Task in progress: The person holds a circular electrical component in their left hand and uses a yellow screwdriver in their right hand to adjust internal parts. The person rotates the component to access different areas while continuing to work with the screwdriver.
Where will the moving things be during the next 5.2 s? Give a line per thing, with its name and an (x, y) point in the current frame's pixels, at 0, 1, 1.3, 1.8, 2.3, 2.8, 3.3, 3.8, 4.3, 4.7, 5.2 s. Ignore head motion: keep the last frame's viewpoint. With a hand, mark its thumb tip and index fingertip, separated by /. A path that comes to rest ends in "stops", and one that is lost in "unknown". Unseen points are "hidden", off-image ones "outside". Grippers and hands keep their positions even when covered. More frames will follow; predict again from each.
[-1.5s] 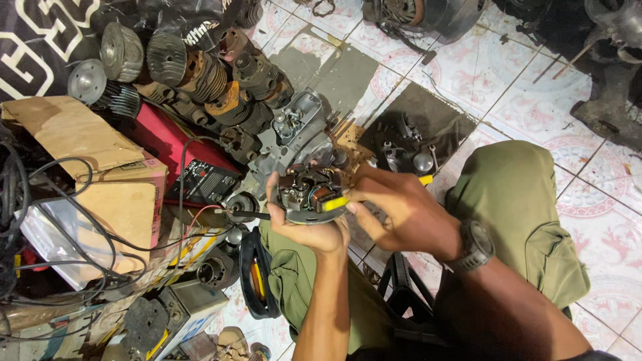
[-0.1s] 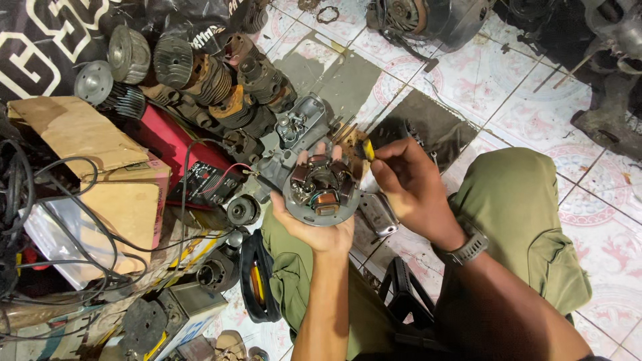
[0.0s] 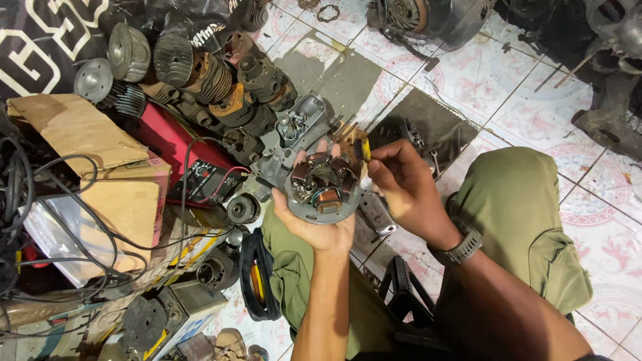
round stator plate with copper coils and cable: (322, 189) (340, 181) (347, 181) (346, 182) (329, 180) (323, 180) (323, 185) (322, 185) (324, 185) (321, 183) (321, 194)
yellow long-handled brush tool: (366, 151) (379, 143) (383, 140) (385, 136) (380, 159) (385, 183) (395, 184) (399, 194) (404, 193) (423, 191) (388, 170)
left hand: (274, 195)/(301, 157) (298, 183)/(295, 150) (301, 188)/(314, 151) (293, 187)/(319, 150) (282, 188)/(312, 158) (278, 190)/(308, 161) (278, 192)/(300, 163) (279, 198)/(292, 162) (280, 198)/(291, 161) (275, 196)/(288, 159) (272, 212)/(289, 161)
right hand: (375, 170)/(374, 163) (387, 164)/(385, 156) (392, 161)/(391, 153) (389, 160)/(390, 148) (388, 173)/(390, 159) (377, 194)/(378, 181) (369, 198)/(368, 204) (366, 210)/(371, 218) (372, 207)/(375, 217) (382, 204)/(389, 207) (396, 177)/(390, 167)

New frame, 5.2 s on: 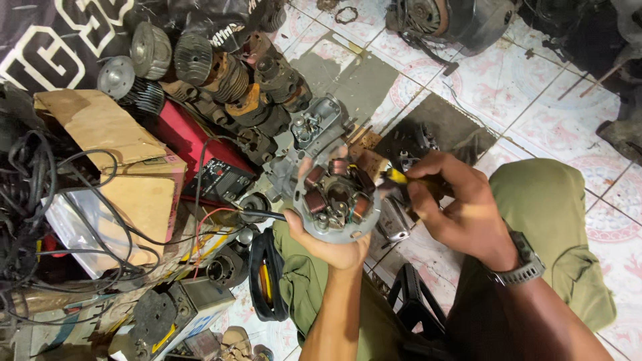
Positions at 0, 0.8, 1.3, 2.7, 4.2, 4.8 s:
round stator plate with copper coils and cable: (336, 201) (342, 205) (346, 205) (358, 195) (366, 197) (365, 198)
yellow long-handled brush tool: (406, 179) (421, 177) (420, 181) (462, 207) (434, 210) (432, 216)
left hand: (287, 216)/(305, 166) (288, 215)/(318, 161) (293, 213)/(330, 160) (310, 188)/(359, 159) (323, 191)/(375, 162) (322, 191)/(376, 161)
right hand: (415, 187)/(409, 177) (418, 183)/(418, 176) (417, 193)/(414, 175) (420, 214)/(409, 193) (408, 218)/(400, 203) (408, 221)/(397, 208)

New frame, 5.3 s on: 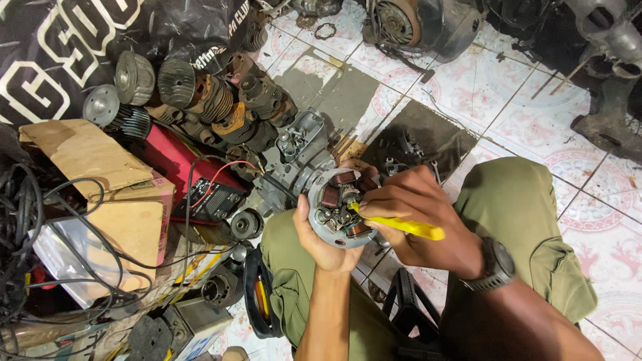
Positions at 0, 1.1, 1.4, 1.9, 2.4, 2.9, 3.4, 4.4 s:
right hand: (373, 227)/(363, 217) (369, 227)/(362, 217) (367, 228)/(360, 218) (373, 227)/(361, 218) (378, 229)/(363, 222) (378, 228)/(362, 221) (385, 224)/(371, 212) (372, 222)/(375, 213)

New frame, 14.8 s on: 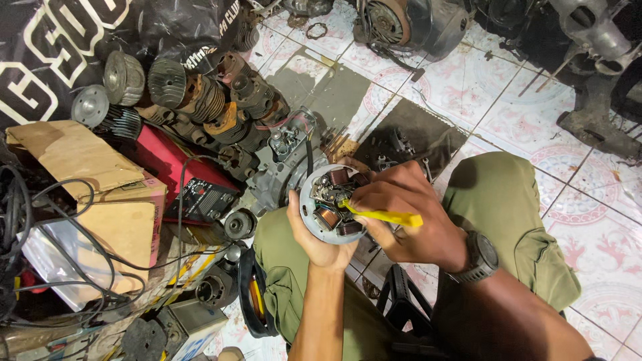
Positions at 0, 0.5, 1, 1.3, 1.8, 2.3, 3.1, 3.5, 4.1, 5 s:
round stator plate with copper coils and cable: (336, 204) (335, 205) (336, 204) (334, 205) (333, 206) (334, 206) (333, 206) (332, 208) (328, 220) (330, 240)
yellow long-handled brush tool: (381, 215) (380, 217) (385, 217) (379, 216) (384, 220) (383, 220) (385, 227) (382, 233) (379, 288) (371, 323)
left hand: (291, 198)/(335, 175) (292, 201)/(336, 177) (290, 200)/(343, 168) (288, 203)/(342, 167) (289, 203)/(341, 166) (286, 204)/(338, 159) (283, 208)/(335, 162) (283, 208)/(336, 161) (277, 224)/(339, 179) (275, 243)/(346, 204)
right hand: (359, 224)/(359, 212) (357, 225)/(358, 214) (362, 225)/(362, 215) (358, 223)/(359, 214) (360, 225)/(361, 216) (361, 226)/(356, 217) (363, 232)/(356, 221) (360, 233)/(354, 227) (363, 276)/(351, 268) (353, 301)/(356, 306)

